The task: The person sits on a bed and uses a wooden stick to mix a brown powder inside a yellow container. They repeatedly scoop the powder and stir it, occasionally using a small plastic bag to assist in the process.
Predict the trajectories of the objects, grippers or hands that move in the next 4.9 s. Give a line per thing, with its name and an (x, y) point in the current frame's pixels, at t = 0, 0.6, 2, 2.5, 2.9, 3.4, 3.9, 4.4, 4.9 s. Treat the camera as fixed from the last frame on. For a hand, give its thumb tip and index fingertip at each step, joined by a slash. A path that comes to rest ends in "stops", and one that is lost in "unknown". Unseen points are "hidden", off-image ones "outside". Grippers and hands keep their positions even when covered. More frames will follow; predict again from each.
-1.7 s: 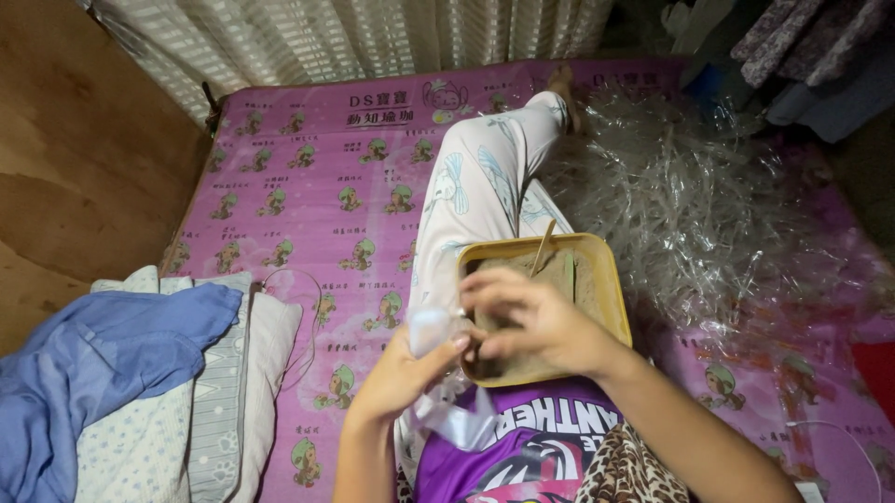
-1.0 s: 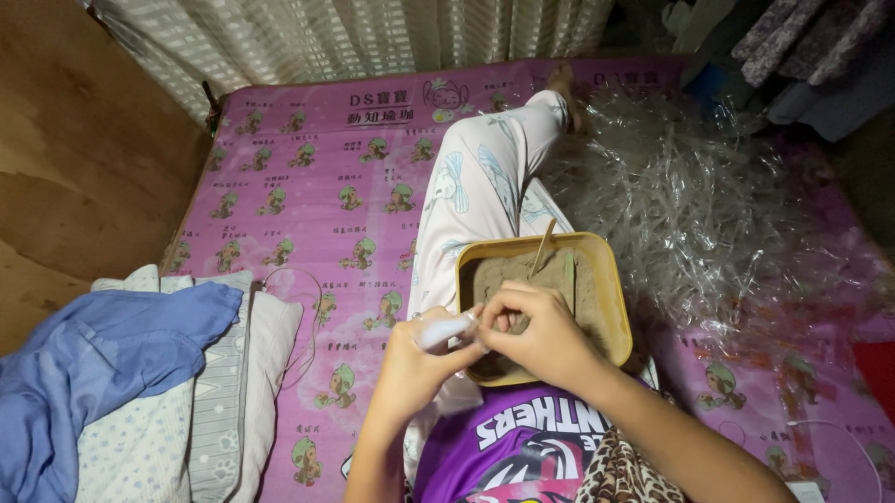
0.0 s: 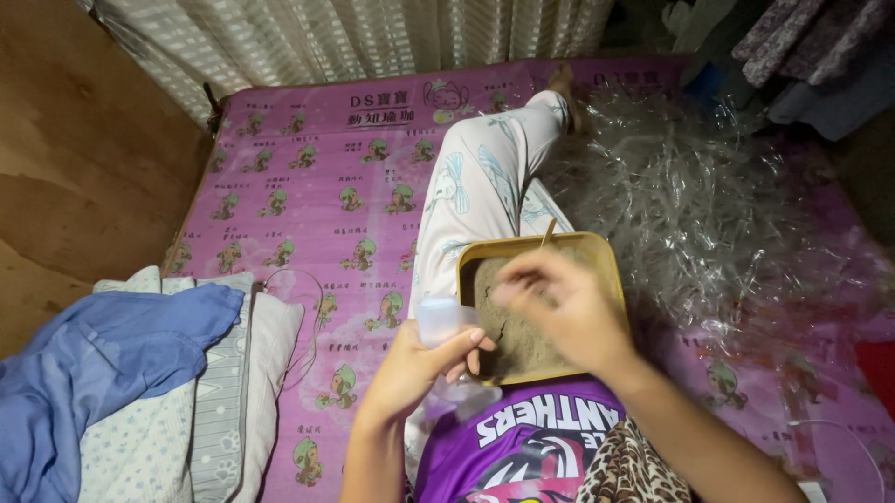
wooden stick: (545, 239) (545, 239) (537, 296) (522, 281) (519, 288) (544, 236) (569, 267) stops
bundle of small plastic bags: (442, 324) (415, 317) (440, 327) (445, 321) (439, 326) (394, 321) (455, 360) (401, 352) (429, 338)
small clear plastic bag: hidden (473, 340) (481, 334) (482, 330) (474, 342) (451, 322) (469, 333) (488, 334) (464, 344)
left hand: (482, 336)/(493, 346) (453, 298)/(461, 303) (492, 343)/(488, 328) (497, 341)/(480, 325) (488, 327)/(480, 323) (443, 316)/(452, 312) (498, 396)/(513, 374) (446, 369)/(465, 351) (468, 354)/(480, 357)
right hand: (499, 296)/(499, 279) (491, 327)/(491, 322) (543, 271)/(531, 269) (544, 233)/(531, 231) (556, 234)/(531, 221) (528, 242)/(535, 207) (468, 322)/(452, 316) (504, 302)/(494, 316) (471, 372)/(473, 341)

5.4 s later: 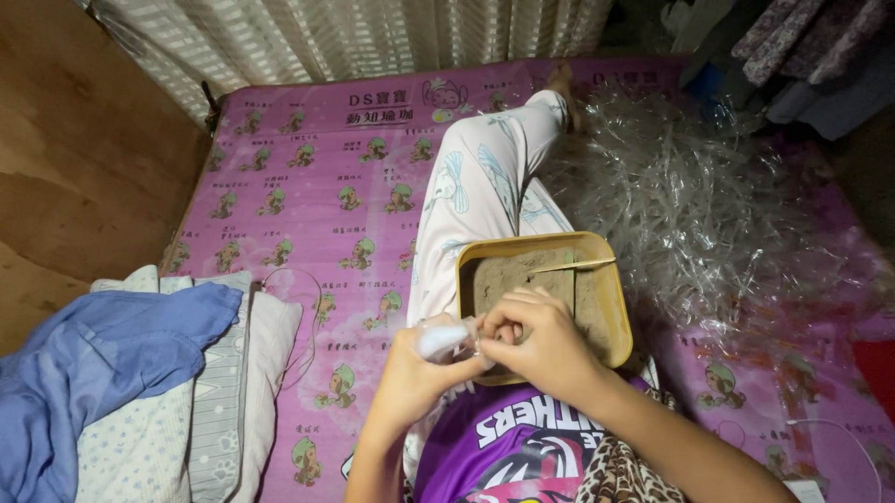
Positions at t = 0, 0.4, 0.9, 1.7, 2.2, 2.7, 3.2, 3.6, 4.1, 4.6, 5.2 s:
wooden stick: (575, 265) (575, 265) (575, 265) (575, 265) (575, 265) (572, 270) (549, 273) (538, 317) (550, 282) (521, 291) (553, 252)
bundle of small plastic bags: (443, 341) (451, 355) (437, 332) (421, 324) (436, 333) (423, 333) (416, 331) (429, 335) (443, 330) (449, 328) (392, 318)
small clear plastic bag: (475, 330) (531, 290) (627, 72) hidden hidden hidden hidden hidden hidden hidden hidden
small clear plastic bag: hidden hidden hidden (478, 355) (492, 356) (478, 330) (465, 328) (471, 338) (485, 344) (486, 338) (445, 322)
left hand: (492, 362)/(477, 354) (493, 384)/(500, 348) (476, 339)/(492, 353) (471, 334)/(479, 328) (481, 356)/(486, 343) (463, 342)/(469, 360) (462, 338)/(462, 348) (475, 339)/(468, 357) (490, 338)/(486, 337) (494, 335)/(494, 325) (444, 316)/(442, 321)
right hand: (481, 341)/(488, 341) (548, 248)/(553, 273) (581, 256)/(579, 252) (488, 353)/(511, 327) (507, 358)/(511, 335) (597, 276)/(602, 264) (550, 270)/(545, 252) (537, 293)/(531, 301) (571, 244)/(556, 233) (534, 259)/(520, 254) (561, 233)/(551, 220)

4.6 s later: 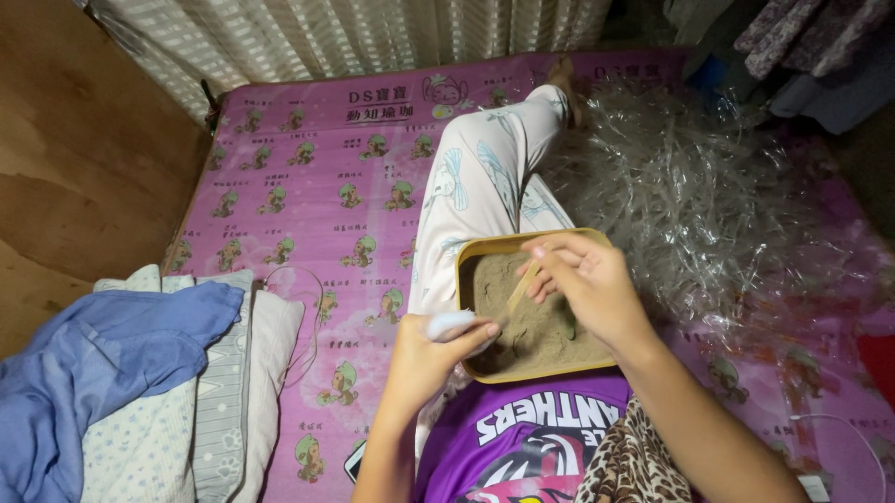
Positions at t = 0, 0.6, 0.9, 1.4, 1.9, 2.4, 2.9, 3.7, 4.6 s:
wooden stick: (522, 288) (553, 249) (562, 228) stops
bundle of small plastic bags: (450, 326) (393, 315) (396, 320) (457, 360) (456, 378) (452, 357) (442, 331) (444, 366) (424, 324)
small clear plastic bag: (487, 335) (446, 319) (451, 328) (478, 337) (525, 326) (495, 306) (476, 337) (538, 281) hidden
left hand: (495, 332)/(495, 322) (445, 313)/(443, 318) (456, 327)/(446, 317) (501, 395)/(506, 380) (493, 416)/(503, 409) (499, 374)/(497, 374) (472, 333)/(488, 352) (492, 384)/(497, 334) (469, 326)/(477, 341)
right hand: (535, 256)/(521, 251) (562, 229)/(552, 216) (494, 325)/(488, 262) (478, 321)/(470, 331) (549, 243)/(535, 247) (509, 282)/(494, 285) (482, 340)/(491, 336) (567, 233)/(557, 257) (489, 327)/(485, 331)

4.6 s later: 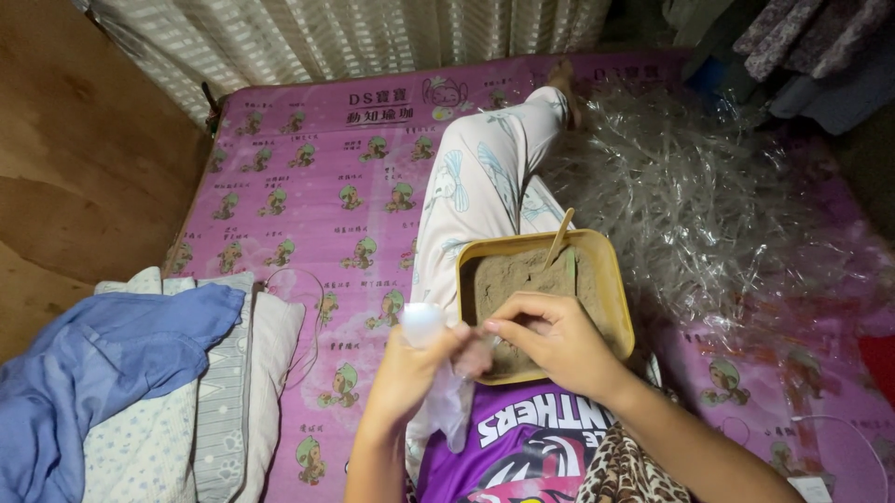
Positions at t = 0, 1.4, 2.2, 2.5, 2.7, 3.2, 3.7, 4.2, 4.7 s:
wooden stick: (559, 238) (545, 251) (538, 319) (547, 299) (548, 287) (510, 304) (555, 253) (564, 235) (564, 235)
bundle of small plastic bags: (424, 326) (420, 336) (434, 343) (436, 334) (443, 328) (452, 328) (414, 323) (431, 333) (464, 359)
left hand: (469, 327)/(476, 343) (462, 337)/(472, 333) (477, 346)/(483, 336) (487, 348)/(481, 343) (493, 343)/(479, 342) (505, 345)/(492, 326) (473, 327)/(474, 320) (493, 350)/(489, 338) (514, 385)/(523, 372)
right hand: (488, 329)/(485, 332) (535, 234)/(531, 228) (539, 288)/(534, 293) (558, 262)/(550, 258) (561, 247)/(548, 243) (520, 276)/(509, 271) (564, 234)/(558, 224) (486, 328)/(487, 324) (487, 319)/(476, 323)

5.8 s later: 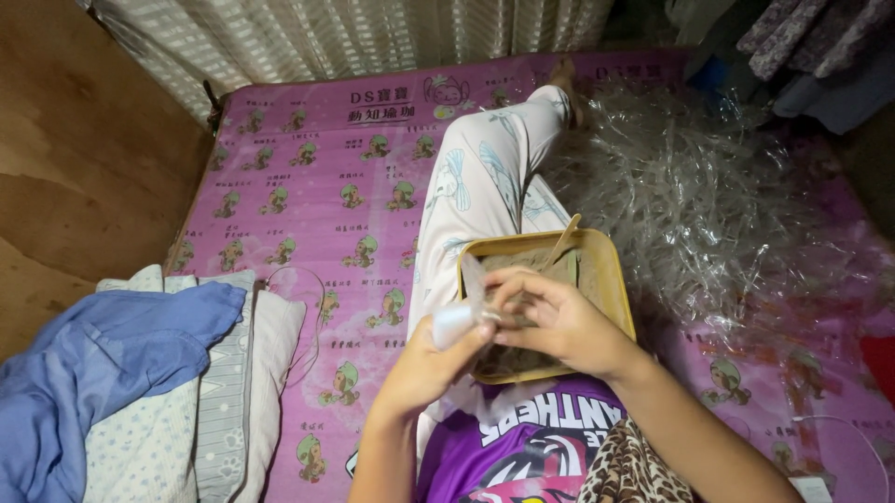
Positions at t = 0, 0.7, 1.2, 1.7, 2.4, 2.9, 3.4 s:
wooden stick: (564, 240) (564, 240) (564, 240) (564, 240) (564, 240) (573, 203) (541, 254)
bundle of small plastic bags: (452, 324) (475, 312) (492, 309) (481, 278) (454, 266) (403, 279) (406, 278)
small clear plastic bag: (477, 289) (507, 298) (605, 279) hidden hidden hidden hidden
small clear plastic bag: hidden hidden hidden hidden (504, 296) (464, 308) (469, 310)
left hand: (494, 333)/(504, 333) (523, 334)/(499, 319) (535, 352)/(528, 318) (503, 294)/(529, 311) (508, 280)/(493, 284) (465, 290)/(463, 283) (450, 287)/(455, 281)
right hand: (500, 342)/(495, 311) (513, 314)/(508, 308) (651, 242)/(654, 241) (581, 240)/(588, 224) (524, 276)/(520, 278) (588, 195)/(586, 172) (557, 234)/(548, 227)

